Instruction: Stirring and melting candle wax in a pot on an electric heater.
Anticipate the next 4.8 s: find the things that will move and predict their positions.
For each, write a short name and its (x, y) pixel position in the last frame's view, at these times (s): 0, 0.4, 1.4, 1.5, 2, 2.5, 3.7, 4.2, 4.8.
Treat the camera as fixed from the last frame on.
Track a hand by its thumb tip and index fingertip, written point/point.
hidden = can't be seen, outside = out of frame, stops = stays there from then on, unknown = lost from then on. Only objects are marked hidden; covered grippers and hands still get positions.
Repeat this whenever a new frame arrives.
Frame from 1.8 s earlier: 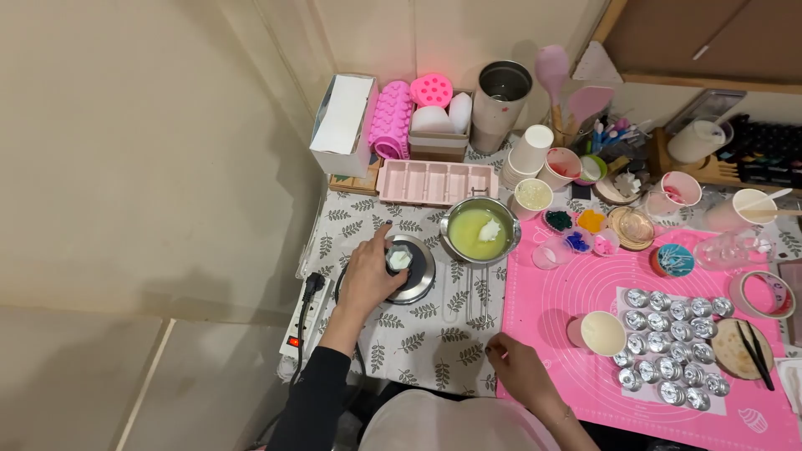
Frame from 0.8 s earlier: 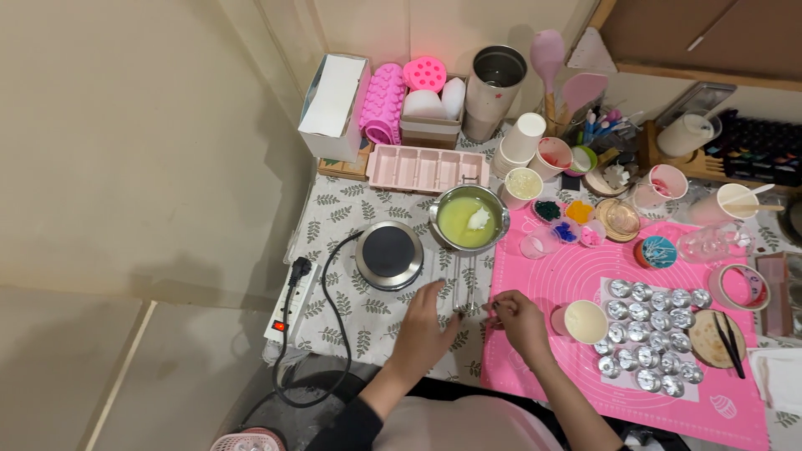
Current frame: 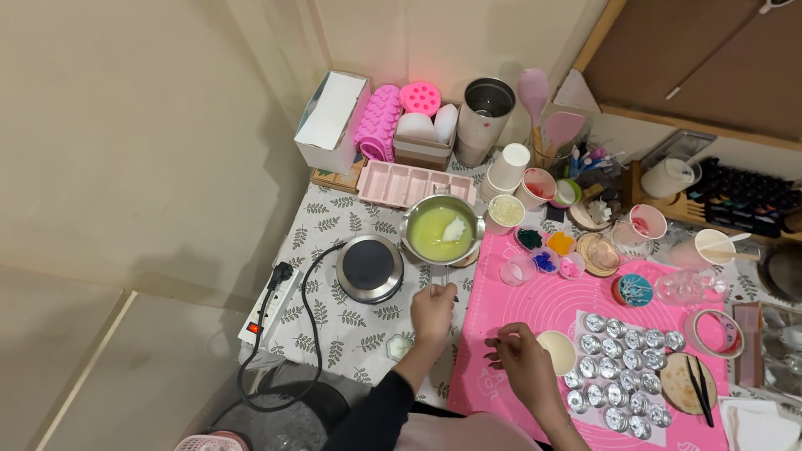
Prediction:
steel melting pot with wire handle: (441, 231) (375, 234) (357, 248) (355, 248) (356, 246) (355, 246) (371, 243) stops
left hand: (454, 288)/(450, 301) (381, 297)/(381, 309) (357, 309)/(352, 323) (357, 309)/(350, 324) (358, 306)/(350, 321) (356, 307)/(350, 322) (311, 312)/(285, 288) (433, 307)/(425, 278) (489, 306)/(478, 273)
right hand: (502, 341)/(500, 335) (439, 307)/(434, 309) (409, 293)/(400, 287) (409, 295)/(400, 287) (406, 300)/(395, 293) (408, 299)/(398, 292) (467, 330)/(464, 324) (489, 335)/(486, 320) (720, 374)/(720, 372)

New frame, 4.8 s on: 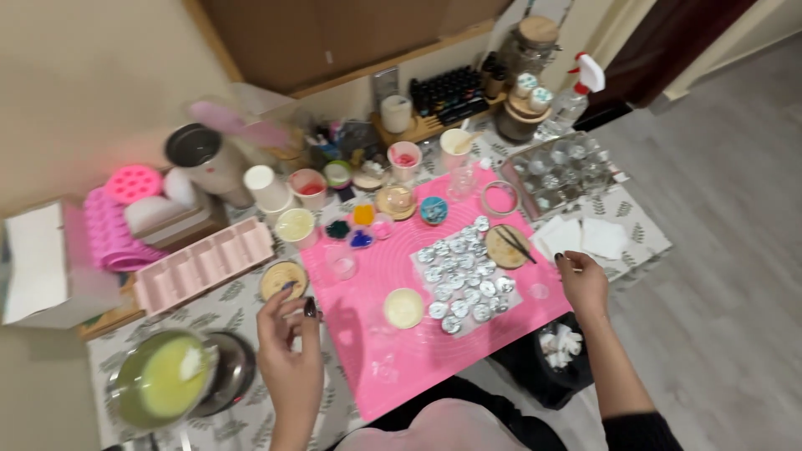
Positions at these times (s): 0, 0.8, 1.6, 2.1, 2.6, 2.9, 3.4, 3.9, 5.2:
white paper tissue: (604, 238) (549, 241) (465, 269) (519, 285) (658, 283) (663, 273) stops
paper cup with smooth cream wax: (403, 308) (403, 308) (403, 308) (403, 308) (403, 308) (403, 308) (421, 306) (482, 280) (484, 166)
left hand: (311, 316)/(289, 292) (422, 304)/(421, 278) (464, 267)/(463, 255) (470, 274)/(481, 280) (383, 261)/(376, 243) (373, 271)/(364, 255) (437, 326)/(398, 279) (502, 301)/(451, 242) (381, 286)/(334, 271)
right hand: (562, 256)/(566, 253) (551, 264)/(557, 255) (481, 283)/(482, 258) (535, 291)/(526, 287) (675, 290)/(680, 288) (661, 279)/(705, 271) (536, 308)/(538, 292) (476, 305)/(478, 256) (484, 184)/(488, 148)

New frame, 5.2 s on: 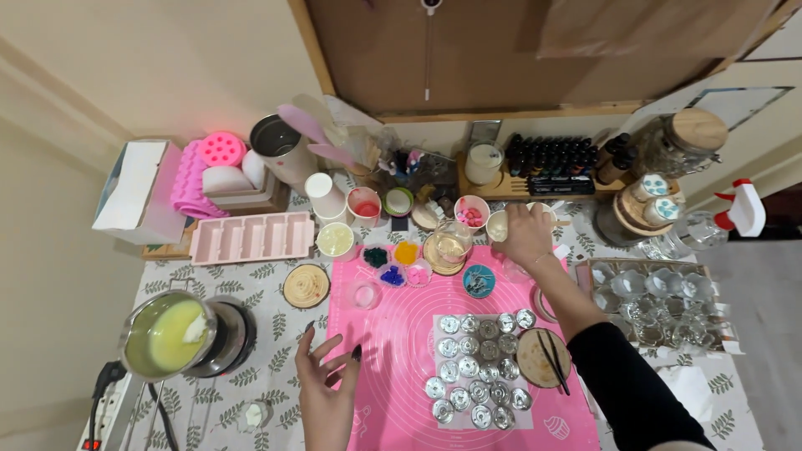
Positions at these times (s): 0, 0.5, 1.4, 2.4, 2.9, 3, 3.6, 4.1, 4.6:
paper cup with smooth cream wax: (500, 229) (503, 231) (503, 231) (534, 213) (541, 222) stops
paper cup with stirring sticks: (544, 215) (536, 218) (590, 215) (580, 217) stops
paper cup with wax flakes: (336, 241) (336, 241) (336, 241) (336, 241) (336, 241) (327, 241) (366, 231) (506, 205) (503, 211)
left hand: (353, 360)/(308, 330) (362, 355)/(316, 327) (382, 321)/(342, 288) (357, 330)/(319, 300) (331, 343)/(289, 316) (316, 352)/(275, 325) (301, 354)/(262, 321) (335, 350)/(296, 315) (342, 354)/(301, 321)
right hand: (495, 250)/(508, 213) (531, 237)/(546, 195) (530, 231)/(542, 194) (524, 226)/(548, 190) (339, 262)/(344, 235) (323, 262)/(331, 223) (355, 255)/(363, 217) (503, 222)/(516, 180) (500, 229)/(511, 194)

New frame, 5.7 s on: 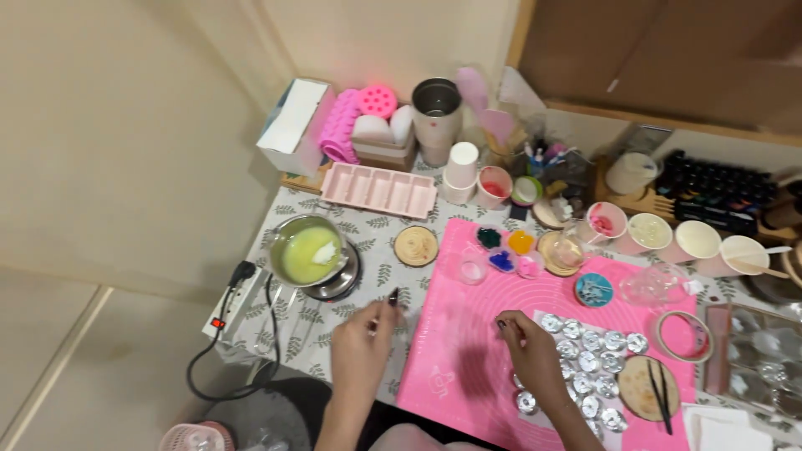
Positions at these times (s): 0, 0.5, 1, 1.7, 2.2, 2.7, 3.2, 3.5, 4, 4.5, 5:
steel melting pot with wire handle: (308, 251) (299, 293) (304, 292) (253, 289) (253, 289) (253, 289) (268, 287) (259, 284) (268, 278) stops
pink silicone spatula with wooden handle: (501, 133) (501, 133) (484, 144) (320, 293) (349, 295) (378, 275) (307, 266) (289, 273) (288, 275) (289, 277) (283, 279)
left hand: (389, 311)/(388, 305) (305, 365)/(280, 350) (300, 366)/(289, 349) (304, 319)/(306, 291) (291, 281)/(313, 285) (305, 313)/(322, 318) (278, 351)/(270, 348) (281, 346)/(279, 350) (287, 338)/(279, 348) stops
right hand: (503, 327)/(500, 322) (471, 256)/(484, 249) (491, 150)/(495, 142) (353, 291)/(338, 276) (459, 330)/(446, 317) (381, 262)/(368, 271) (307, 264)/(317, 264) (296, 274)/(308, 276) (295, 270)/(305, 275) (298, 267)/(311, 273) (292, 266)/(303, 267)

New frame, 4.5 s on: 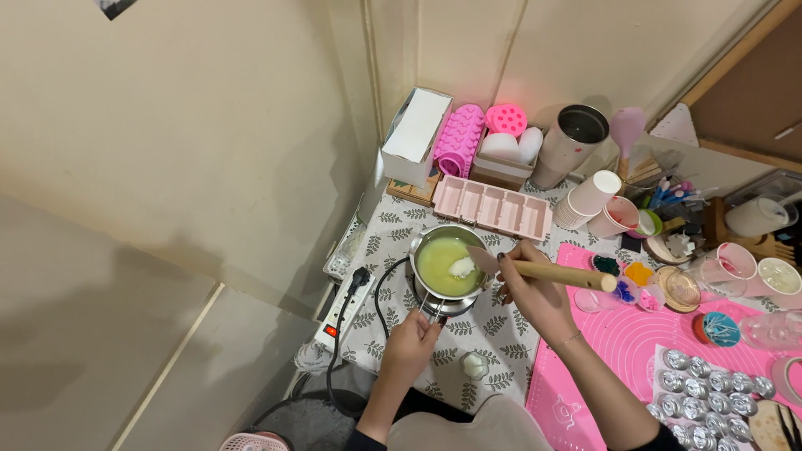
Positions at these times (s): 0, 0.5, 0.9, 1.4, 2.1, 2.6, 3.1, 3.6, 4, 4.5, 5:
pink silicone spatula with wooden handle: (536, 269) (531, 269) (501, 257) (494, 240) (507, 240) (507, 265) (484, 251) (502, 250) (470, 233) (484, 254) (509, 245)
right hand: (501, 260)/(507, 269) (498, 257)/(502, 261) (472, 250)/(478, 248) (463, 242)/(464, 239) (479, 249)/(479, 246) (481, 283)/(475, 279) (455, 260)/(454, 254) (477, 274)/(472, 273) (447, 255)/(437, 256) (462, 259)/(461, 260) (480, 247)/(474, 245)

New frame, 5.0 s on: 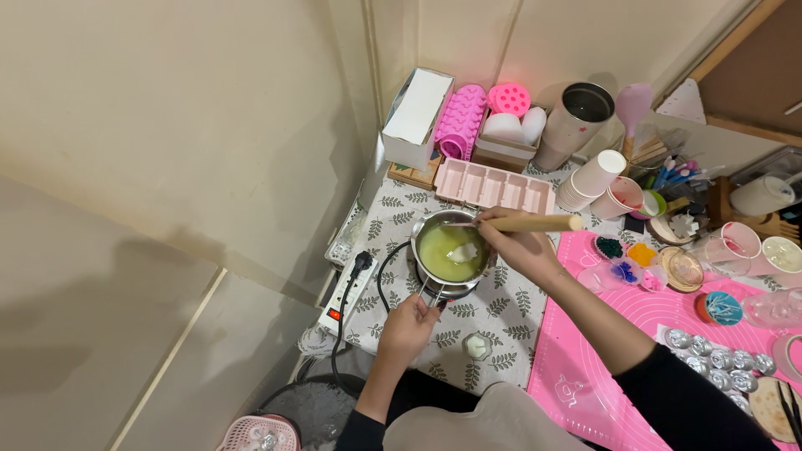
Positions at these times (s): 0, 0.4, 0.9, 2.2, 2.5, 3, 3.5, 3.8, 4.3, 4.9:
pink silicone spatula with wooden handle: (511, 224) (492, 219) (485, 227) (513, 231) (508, 226) (489, 223) (499, 211) (497, 231) (500, 220) (480, 208)
right hand: (482, 227)/(476, 225) (465, 229)/(455, 230) (463, 250)/(454, 252) (485, 225)/(486, 231) (476, 223)/(472, 223) (463, 234)/(460, 228) (472, 217)/(476, 223) (475, 222)/(478, 226) (470, 223)/(468, 222) (457, 221)/(458, 218)

